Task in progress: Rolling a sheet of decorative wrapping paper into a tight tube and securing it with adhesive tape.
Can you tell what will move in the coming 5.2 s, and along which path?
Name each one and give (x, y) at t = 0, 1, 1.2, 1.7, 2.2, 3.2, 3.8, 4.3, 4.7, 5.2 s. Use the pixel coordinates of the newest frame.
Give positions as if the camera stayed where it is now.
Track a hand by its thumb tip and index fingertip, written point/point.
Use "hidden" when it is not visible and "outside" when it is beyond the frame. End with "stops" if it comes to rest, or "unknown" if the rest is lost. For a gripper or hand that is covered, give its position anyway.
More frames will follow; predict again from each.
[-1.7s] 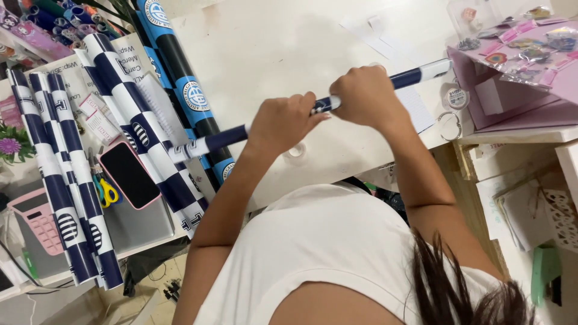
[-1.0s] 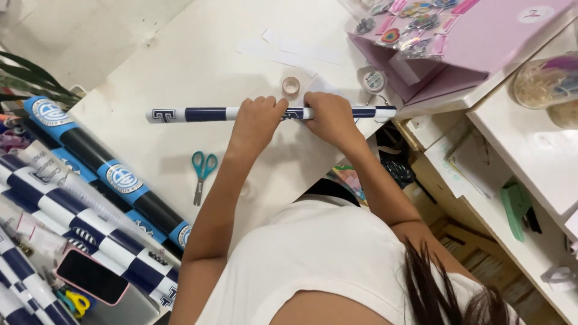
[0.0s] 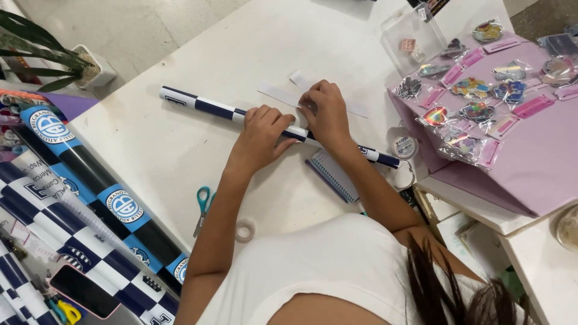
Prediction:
navy and white checkered paper tube: (280, 127) (284, 126) (283, 125) (282, 124) (281, 124) (228, 181) (174, 262) (161, 290) (163, 284) (158, 295)
white paper strip: (284, 96) (289, 101) (287, 105) (287, 106) (287, 106) (280, 205) (175, 239) (154, 277) (157, 281) (158, 296)
left hand: (296, 140)/(293, 119) (300, 138)/(294, 120) (300, 137)/(294, 120) (299, 136)/(293, 119) (297, 137)/(292, 119) (233, 192)/(214, 174) (176, 271)/(179, 248) (145, 294)/(171, 303) (151, 284)/(171, 294) (146, 299)/(164, 287)
right hand: (301, 107)/(302, 103) (315, 102)/(315, 88) (310, 105)/(311, 91) (302, 104)/(304, 96) (302, 104)/(305, 91) (277, 176)/(286, 167) (174, 238)/(197, 231) (166, 257)/(186, 240) (164, 271)/(180, 257) (166, 289)/(158, 286)

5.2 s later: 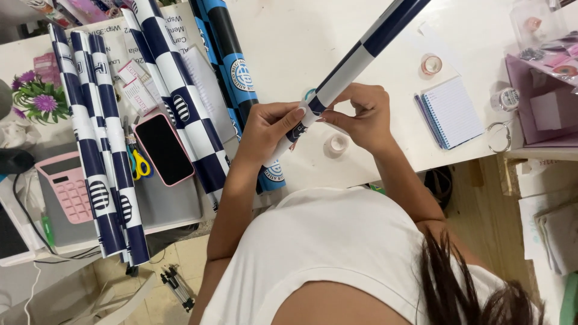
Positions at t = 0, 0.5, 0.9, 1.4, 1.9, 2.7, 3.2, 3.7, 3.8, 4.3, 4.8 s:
navy and white checkered paper tube: (308, 116) (314, 132) (310, 107) (307, 109) (308, 111) (317, 130) (312, 110) (321, 121) (322, 117) (328, 103) (333, 87)
white paper strip: (310, 114) (315, 129) (314, 106) (315, 110) (318, 112) (323, 126) (319, 109) (327, 119) (326, 114) (333, 101) (338, 83)
left hand: (302, 109)/(313, 113) (313, 122)/(322, 118) (316, 112)/(309, 99) (297, 104)/(314, 121) (299, 102)/(314, 126) (313, 115)/(321, 149) (314, 109)/(319, 108) (313, 107)/(332, 138) (313, 105)/(334, 136) (318, 113)/(330, 130) (326, 103)/(317, 83)
right hand: (313, 116)/(318, 101) (319, 134)/(314, 114) (314, 116)/(316, 97) (320, 114)/(325, 102) (324, 114)/(327, 109) (318, 132)/(321, 118) (321, 111)/(327, 101) (323, 126)/(320, 103) (324, 124)/(323, 103) (325, 107)/(330, 95) (340, 83)/(348, 85)

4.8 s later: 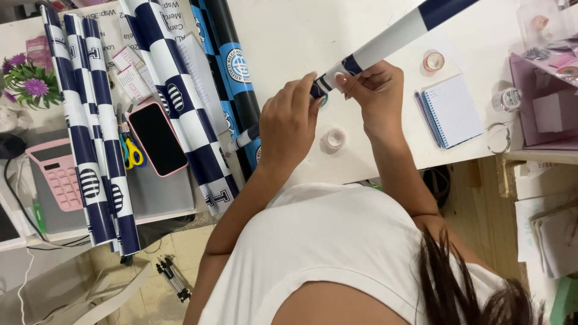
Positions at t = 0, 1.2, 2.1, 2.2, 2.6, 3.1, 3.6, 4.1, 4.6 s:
navy and white checkered paper tube: (330, 79) (303, 92) (293, 93) (291, 93) (295, 94) (302, 100) stops
white paper strip: (335, 76) (308, 89) (298, 90) (295, 89) (300, 90) (307, 97) stops
clear adhesive tape roll: (333, 139) (328, 121) (307, 115) (306, 112) (317, 116) (325, 133) (322, 123) (322, 126) (314, 128)
left hand: (322, 96)/(313, 75) (305, 105)/(311, 87) (291, 110)/(300, 91) (288, 109)/(298, 91) (293, 108)/(303, 91) (299, 112)/(309, 95) (301, 113)/(310, 96) (303, 112)/(313, 97) (290, 105)/(305, 95)
right hand: (337, 76)/(346, 78) (329, 125)/(324, 123) (309, 129)/(308, 122) (312, 128)/(311, 122) (317, 113)/(318, 113) (320, 116)/(318, 113) (323, 110)/(322, 103) (320, 109)/(337, 91) (315, 106)/(339, 103)

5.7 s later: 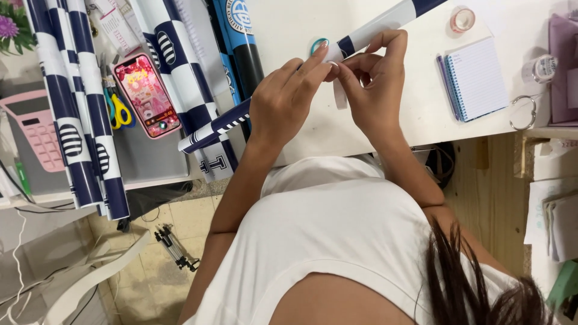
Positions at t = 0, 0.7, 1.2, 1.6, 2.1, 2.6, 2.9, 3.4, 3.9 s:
navy and white checkered paper tube: (326, 57) (329, 57) (333, 60) (333, 60) (331, 58) (333, 59) (331, 56) (334, 52) (334, 47)
clear adhesive tape roll: (340, 93) (345, 91) (343, 91) (332, 90) (334, 91) (337, 93) (331, 87) (338, 71) (342, 64)
left hand: (322, 65)/(325, 64) (318, 68)/(322, 78) (320, 71)/(319, 90) (316, 70)/(321, 84) (319, 70)/(332, 57) (317, 73)/(333, 59) (321, 70)/(332, 53) (316, 63)/(337, 50) (315, 58)/(336, 45)
right hand: (335, 63)/(370, 56) (334, 61)/(374, 47) (330, 63)/(380, 33) (336, 66)/(404, 6) (338, 70)/(392, 10) (341, 75)/(393, 8) (333, 81)/(372, 38) (330, 93)/(359, 47) (333, 82)/(371, 54)

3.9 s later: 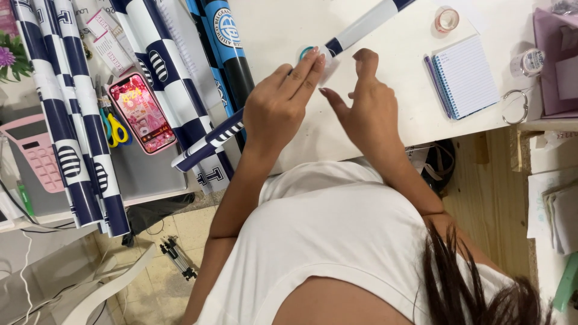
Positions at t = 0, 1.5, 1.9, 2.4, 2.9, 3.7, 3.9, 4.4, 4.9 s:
navy and white checkered paper tube: (318, 57) (315, 61) (320, 68) (319, 89) (323, 79) (321, 79) (322, 79) (317, 71) (315, 80)
white paper strip: (324, 53) (320, 58) (325, 65) (326, 82) (329, 74) (325, 76) (326, 75) (320, 69) (318, 77)
clear adhesive tape roll: (327, 72) (351, 88) (353, 86) (353, 88) (352, 83) (349, 85) (351, 83) (347, 87) (355, 90)
left hand: (301, 68)/(319, 55) (308, 76)/(315, 61) (314, 84)/(312, 63) (311, 98)/(320, 71) (320, 93)/(318, 62) (315, 87)/(324, 55) (325, 94)/(324, 54) (314, 83)/(311, 52) (312, 90)/(315, 65)
right hand: (321, 90)/(355, 60) (341, 77)/(351, 94) (340, 75)/(352, 91) (334, 86)/(336, 79) (336, 82)/(344, 88) (329, 81)/(339, 88) (331, 79)/(341, 88) (328, 89)/(343, 93) (338, 82)/(350, 95)

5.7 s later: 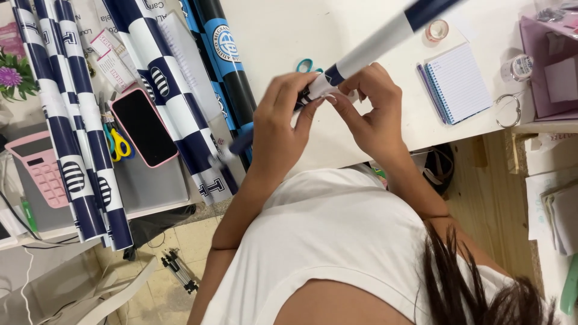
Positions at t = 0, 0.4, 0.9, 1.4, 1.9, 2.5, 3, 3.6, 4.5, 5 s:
navy and white checkered paper tube: (318, 88) (314, 86) (311, 93) (312, 93) (321, 95) (319, 91) (284, 74) (285, 70) stops
white paper strip: (321, 86) (317, 83) (314, 90) (315, 90) (325, 88) (322, 85) (290, 66) (290, 68) (296, 64) (294, 65)
clear adhesive tape roll: (350, 96) (348, 98) (344, 97) (348, 94) (346, 100) (345, 101) (337, 85) (301, 90) hidden hidden
teal-handled scissors: (306, 70) (306, 70) (306, 70) (306, 70) (306, 70) (306, 70) (306, 70) (309, 64) (317, 67) (322, 87)
left hand: (322, 95)/(316, 72) (317, 92)/(312, 73) (304, 92)/(318, 80) (311, 95)/(297, 58) (311, 96)/(318, 85) (303, 95)/(316, 80) (288, 66)/(297, 67) (293, 76)/(285, 61) (298, 73)/(292, 55) (296, 74)/(290, 60)
right hand: (330, 90)/(342, 99) (327, 92)/(343, 101) (331, 91)/(337, 99) (333, 88)/(348, 98) (327, 96)/(339, 102) (328, 97)/(339, 101) (324, 81)/(339, 88) (325, 85)/(319, 80) (331, 84)/(330, 78) (336, 99)/(340, 80)

